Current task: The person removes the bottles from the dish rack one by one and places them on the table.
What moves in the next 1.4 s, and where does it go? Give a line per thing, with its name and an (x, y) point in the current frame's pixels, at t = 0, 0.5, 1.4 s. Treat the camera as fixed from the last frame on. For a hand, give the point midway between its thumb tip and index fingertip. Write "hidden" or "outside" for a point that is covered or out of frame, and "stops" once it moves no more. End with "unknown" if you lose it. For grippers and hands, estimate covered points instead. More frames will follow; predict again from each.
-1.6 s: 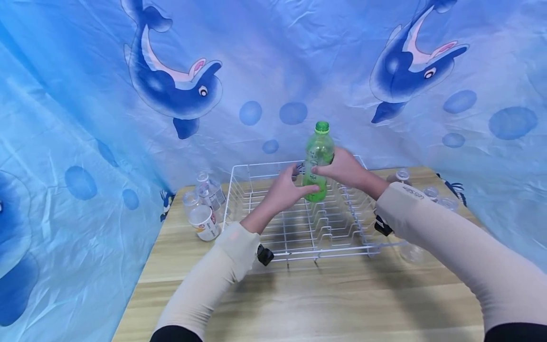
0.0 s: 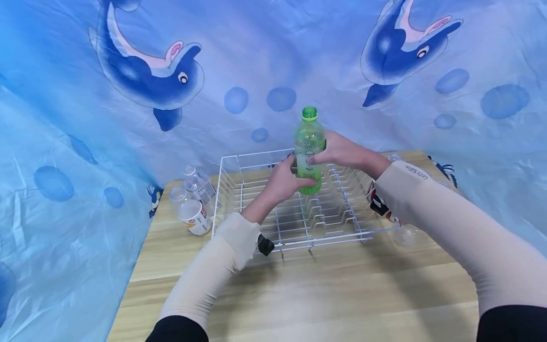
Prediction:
right hand: (299, 154) (327, 137) (357, 201)

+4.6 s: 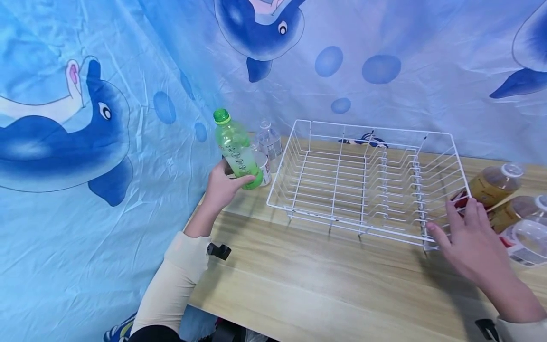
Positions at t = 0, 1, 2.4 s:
green plastic bottle: (238, 151) (236, 164) (240, 173)
left hand: (243, 166) (239, 178) (241, 183)

